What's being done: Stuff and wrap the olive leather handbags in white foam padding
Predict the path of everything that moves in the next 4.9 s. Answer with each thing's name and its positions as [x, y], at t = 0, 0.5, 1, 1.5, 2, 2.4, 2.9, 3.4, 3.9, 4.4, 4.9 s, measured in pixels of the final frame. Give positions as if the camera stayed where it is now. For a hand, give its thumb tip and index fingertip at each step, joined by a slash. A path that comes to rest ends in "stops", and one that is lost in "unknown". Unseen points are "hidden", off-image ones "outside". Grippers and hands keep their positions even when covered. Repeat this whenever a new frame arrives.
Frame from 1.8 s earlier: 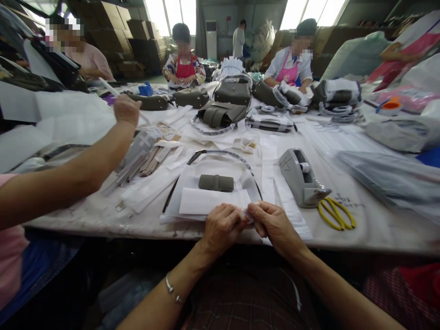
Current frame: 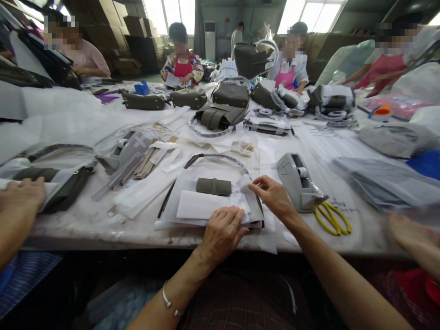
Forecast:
olive handbag wrapped in white foam: [212, 197] [212, 197] [212, 197] [212, 197] [212, 197] [212, 197] [212, 197] [212, 197] [213, 196] [223, 194] [223, 194]
piece of clear tape: hidden hidden [331, 190] [294, 205] [232, 195] [234, 192] hidden hidden hidden hidden hidden
left hand: [248, 229]/[246, 212] [246, 225]/[247, 213] [246, 224]/[246, 213] [245, 225]/[246, 213] [245, 226]/[245, 213] [243, 225]/[245, 212] [244, 225]/[245, 212] [244, 225]/[245, 214] [197, 217]/[197, 199] [200, 223]/[201, 209] [193, 228]/[199, 219]

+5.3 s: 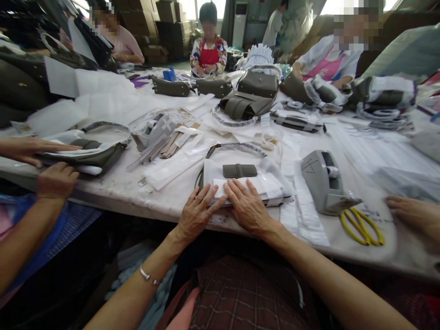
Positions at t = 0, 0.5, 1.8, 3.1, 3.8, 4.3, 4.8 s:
olive handbag wrapped in white foam: [242, 182] [241, 182] [237, 179] [231, 186] [233, 184] stops
white foam strip: [272, 187] [272, 188] [272, 185] [261, 192] [263, 189] [266, 190] [264, 193]
white foam strip: hidden hidden [292, 176] [284, 179] [277, 172] [216, 206] [226, 193]
left hand: [213, 207]/[226, 198] [219, 203]/[226, 194] [215, 194]/[222, 186] [202, 201]/[212, 196] [206, 202]/[215, 197] [209, 204]/[216, 192] [212, 206]/[224, 197]
right hand: [230, 203]/[223, 186] [234, 200]/[223, 188] [224, 192]/[221, 188] [280, 158]/[279, 155] [275, 159]/[272, 153] [211, 247]/[206, 225] [239, 168]/[226, 164]

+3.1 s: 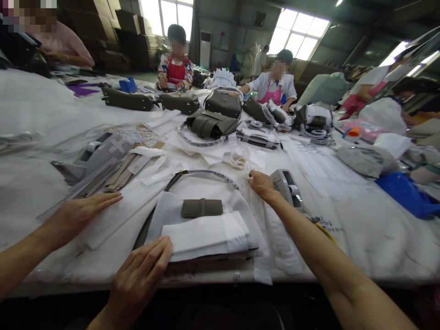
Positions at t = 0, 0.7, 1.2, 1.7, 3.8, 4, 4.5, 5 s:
olive handbag wrapped in white foam: [202, 223] [202, 223] [203, 229] [199, 226] [168, 194] [171, 193] [205, 226] [210, 224]
white foam strip: [234, 229] [237, 227] [239, 231] [237, 236] [166, 192] [171, 187] [239, 225] [246, 227]
white foam strip: [256, 200] [249, 199] [180, 262] [196, 235] [128, 260] [136, 250] [192, 256] [185, 286]
left hand: [161, 259]/[175, 247] [167, 258]/[180, 247] [172, 260]/[180, 243] [175, 263]/[192, 247] [141, 251]/[121, 240] [141, 248]/[120, 239] [173, 259]/[178, 244] [183, 259]/[190, 243]
right hand: [250, 179]/[249, 176] [245, 186]/[243, 179] outside/[166, 299] [210, 199]/[195, 194] unknown

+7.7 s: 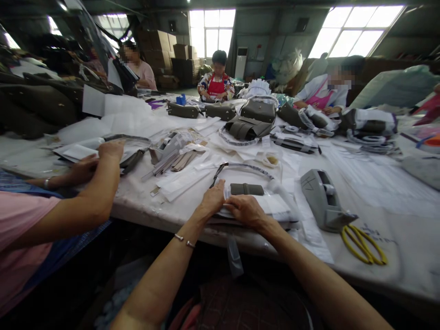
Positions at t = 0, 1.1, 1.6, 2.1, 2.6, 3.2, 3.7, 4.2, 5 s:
olive handbag wrapped in white foam: [249, 200] [250, 201] [249, 201] [250, 202] [250, 199] [251, 193] [260, 189] [261, 189] [252, 198]
white foam strip: [278, 206] [278, 207] [278, 206] [280, 207] [280, 204] [278, 201] [288, 198] [288, 195] [282, 206]
white foam strip: [230, 206] [231, 229] [229, 224] [230, 223] [231, 216] [237, 233] [227, 225] [222, 226] [229, 223]
left hand: [222, 193]/[224, 182] [220, 221]/[228, 214] [221, 226]/[228, 222] [221, 226]/[229, 222] [225, 225]/[231, 220] [221, 199]/[228, 197] [227, 188]/[235, 184] [229, 190]/[235, 187] [225, 218]/[232, 214]
right hand: [226, 205]/[226, 208] [225, 227]/[218, 214] [233, 227]/[225, 223] [238, 248]/[228, 245] [234, 217]/[237, 225] [242, 239]/[238, 242] [233, 232]/[223, 229] [226, 240]/[221, 241] [232, 230]/[230, 237]

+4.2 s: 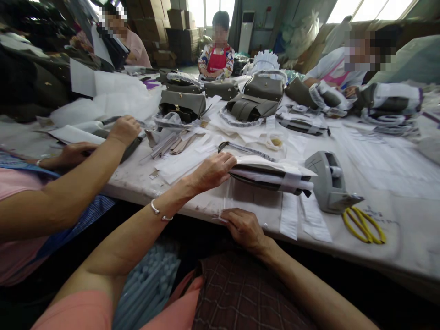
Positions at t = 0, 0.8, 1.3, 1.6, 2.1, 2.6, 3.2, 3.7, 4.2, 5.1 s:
olive handbag wrapped in white foam: [263, 171] [252, 181] stops
white foam strip: [291, 178] [284, 188] [286, 194] stops
white foam strip: [221, 207] [228, 205] [227, 192] [229, 183] [230, 181] [234, 179] [235, 178] [236, 178] [231, 181] [231, 180]
piece of clear tape: hidden hidden hidden hidden hidden hidden [349, 189] [360, 199] [272, 189] [232, 174]
left hand: [229, 173]/[235, 170] [224, 200]/[232, 196] [231, 203]/[230, 199] [227, 188]/[225, 198] [231, 187]/[231, 189] [237, 202]/[238, 189] [237, 198]/[240, 188] stops
right hand: [225, 220]/[220, 221] [231, 212]/[229, 218] [227, 193]/[226, 197] [229, 182]/[231, 186] [234, 183]/[236, 185] [243, 173]/[242, 171] [350, 182]/[347, 191] [362, 194]/[362, 203] [275, 187]/[279, 195] [234, 177]/[233, 167]

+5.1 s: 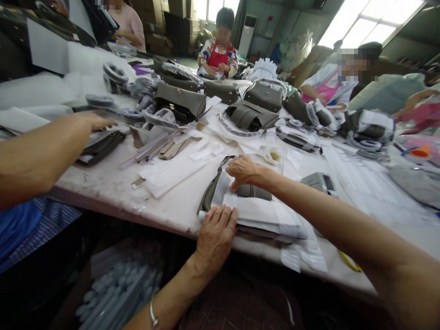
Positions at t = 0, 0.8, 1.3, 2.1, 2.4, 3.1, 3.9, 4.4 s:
small hang tag with string: hidden hidden hidden hidden [210, 117] [259, 201] [276, 216] [274, 237]
left hand: [233, 223]/[237, 210] [235, 216]/[236, 216] [218, 155]/[217, 160] [212, 122]/[209, 128] [213, 109]/[211, 113] [282, 156]/[265, 156] [290, 178]/[272, 176] [287, 216]/[277, 221]
right hand: [232, 194]/[233, 182] [228, 181]/[229, 176] [225, 187]/[223, 178] [216, 191]/[224, 184] [222, 181]/[227, 168] [265, 179]/[254, 179] [294, 193]/[265, 200] [322, 186]/[302, 197]

